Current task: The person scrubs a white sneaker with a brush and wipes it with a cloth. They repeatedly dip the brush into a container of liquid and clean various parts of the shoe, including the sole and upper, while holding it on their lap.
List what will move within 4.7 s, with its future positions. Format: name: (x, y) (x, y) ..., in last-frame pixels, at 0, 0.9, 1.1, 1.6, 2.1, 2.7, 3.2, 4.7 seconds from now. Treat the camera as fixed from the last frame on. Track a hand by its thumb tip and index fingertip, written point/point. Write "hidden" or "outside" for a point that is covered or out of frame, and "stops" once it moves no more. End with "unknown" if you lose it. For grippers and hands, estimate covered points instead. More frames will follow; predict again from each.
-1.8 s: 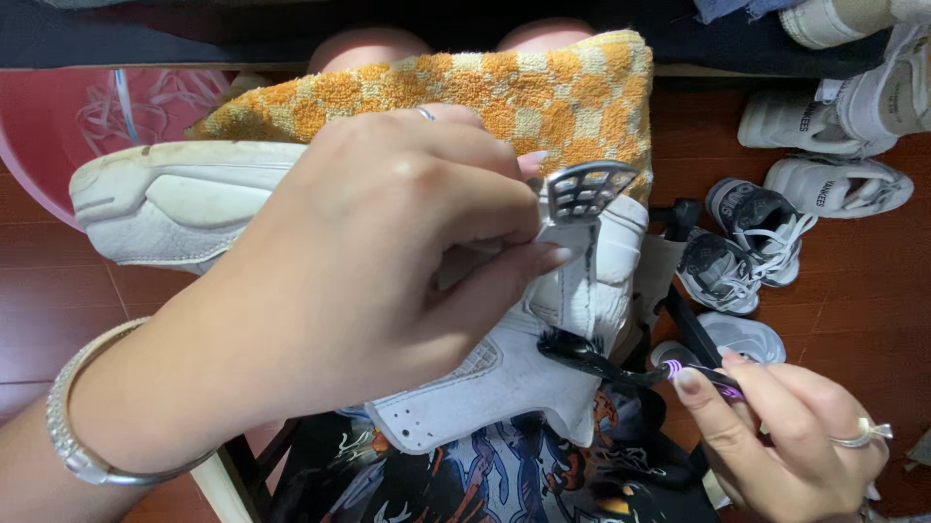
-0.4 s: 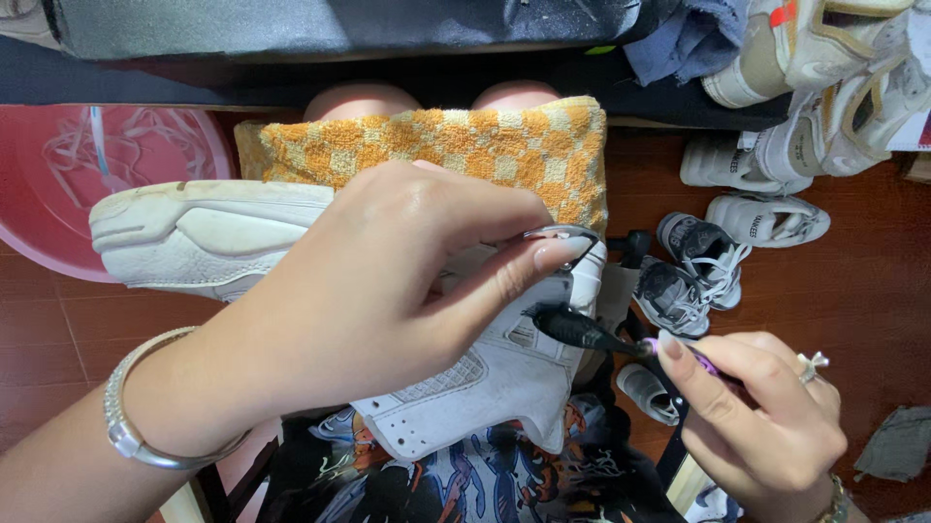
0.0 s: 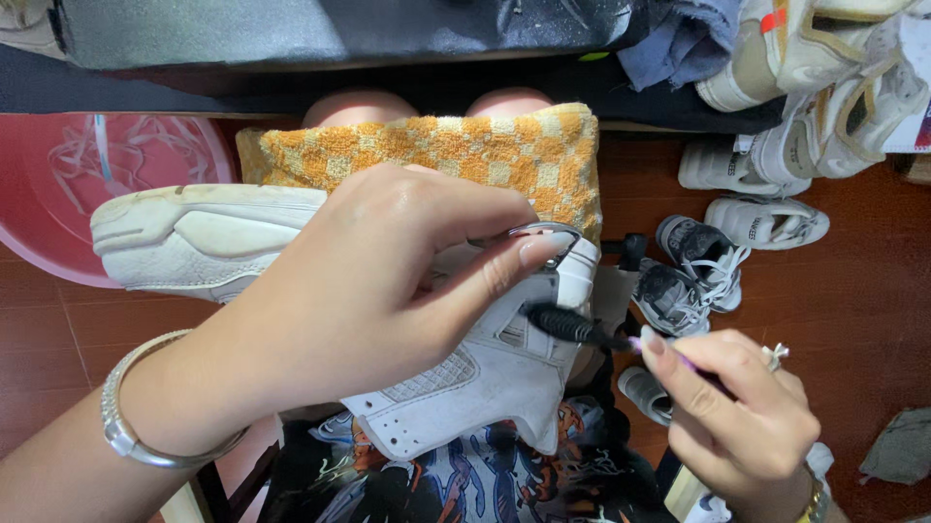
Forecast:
white leather sneaker: (371, 296) (371, 292) (379, 290) (376, 299) (369, 288) (365, 297) (374, 276) (351, 323)
black and purple toothbrush: (634, 344) (621, 345) (602, 309) (622, 356) (599, 330) (622, 359) (575, 337) outside
left hand: (548, 250)/(492, 269) (543, 234)/(481, 257) (550, 229)/(491, 256) (558, 231)/(505, 249) (550, 194)/(521, 204) (541, 192)/(497, 216) (548, 199)/(497, 221) (519, 207)/(490, 217)
right hand: (681, 372)/(655, 322) (676, 356)/(645, 327) (651, 343)/(620, 314) (672, 357)/(639, 335) (658, 364)/(626, 333) (665, 367)/(630, 347) (625, 354)/(594, 334) outside

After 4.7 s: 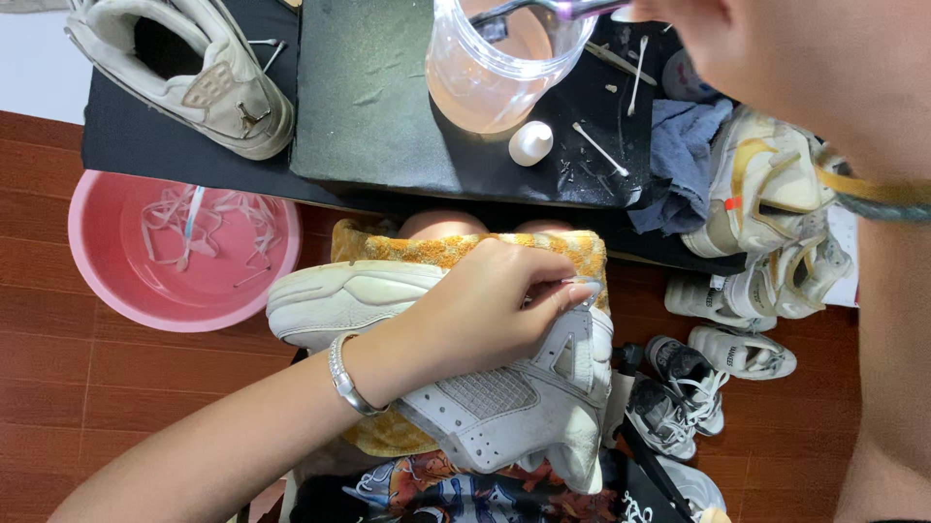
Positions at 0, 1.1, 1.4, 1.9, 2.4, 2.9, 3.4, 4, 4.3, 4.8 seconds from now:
white leather sneaker: (463, 357) (480, 323) (465, 334) (453, 354) (453, 354) (445, 353) (442, 359) (437, 368) (434, 369) (448, 349)
black and purple toothbrush: (564, 9) (673, 172) (700, 212) (622, 409) (603, 387) (601, 405) (583, 419) (601, 441) (611, 461) (564, 494)
left hand: (587, 296)/(562, 301) (478, 405)/(522, 356) (470, 422)/(495, 392) (481, 447)/(456, 459) (469, 443)/(454, 465) (462, 447)/(448, 474) (458, 458)/(454, 482) (467, 471)/(474, 479) (457, 468)/(466, 480) (463, 461)/(463, 476)
right hand: (668, 25)/(686, 11) (767, 110)/(766, 124) (738, 239)/(724, 230) (656, 449)/(641, 402) (658, 447)/(616, 383) (655, 437)/(610, 394) (643, 451)/(592, 403) (646, 484)/(614, 431) (638, 498)/(613, 441) (625, 507)/(587, 449)

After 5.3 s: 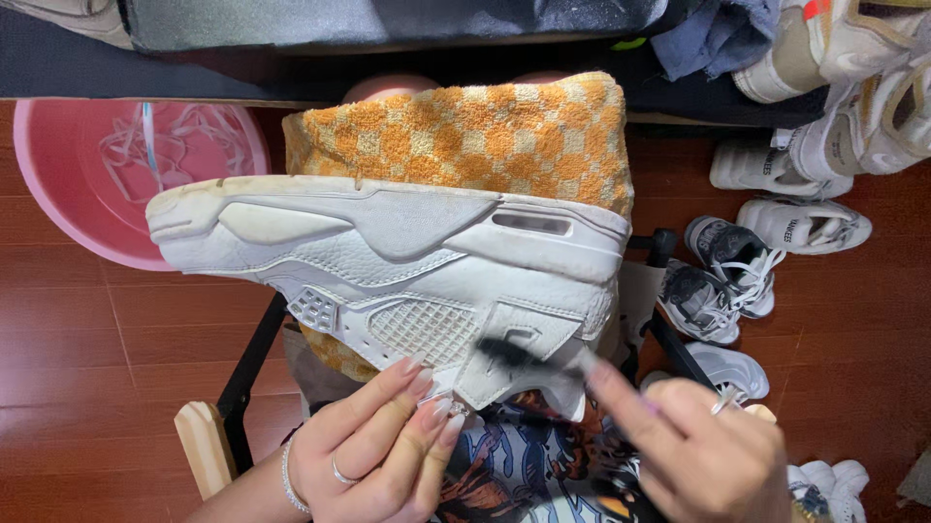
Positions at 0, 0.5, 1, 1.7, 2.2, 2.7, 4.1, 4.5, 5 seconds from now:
white leather sneaker: (412, 280) (416, 284) (417, 298) (410, 297) (399, 298) (391, 301) (379, 306) (401, 309) (373, 309)
black and purple toothbrush: (579, 376) (566, 437) (592, 408) (603, 396) (591, 434) (638, 367) (632, 378) (612, 388) (555, 436)
left hand: (437, 404)/(438, 424) (427, 407)/(438, 426) (432, 418)/(445, 432) (428, 421)/(446, 432) (423, 429)/(438, 442) (425, 436)/(434, 441) (414, 455)/(409, 453) (422, 447)/(429, 451) (400, 460)/(394, 452)
right hand: (642, 426)/(596, 375) (618, 453)/(590, 411) (645, 441)/(612, 384) (632, 454)/(597, 407) (641, 426)/(615, 383) (637, 427)/(618, 376) (648, 431)/(622, 381) (643, 423)/(613, 379) (620, 421)/(587, 382)

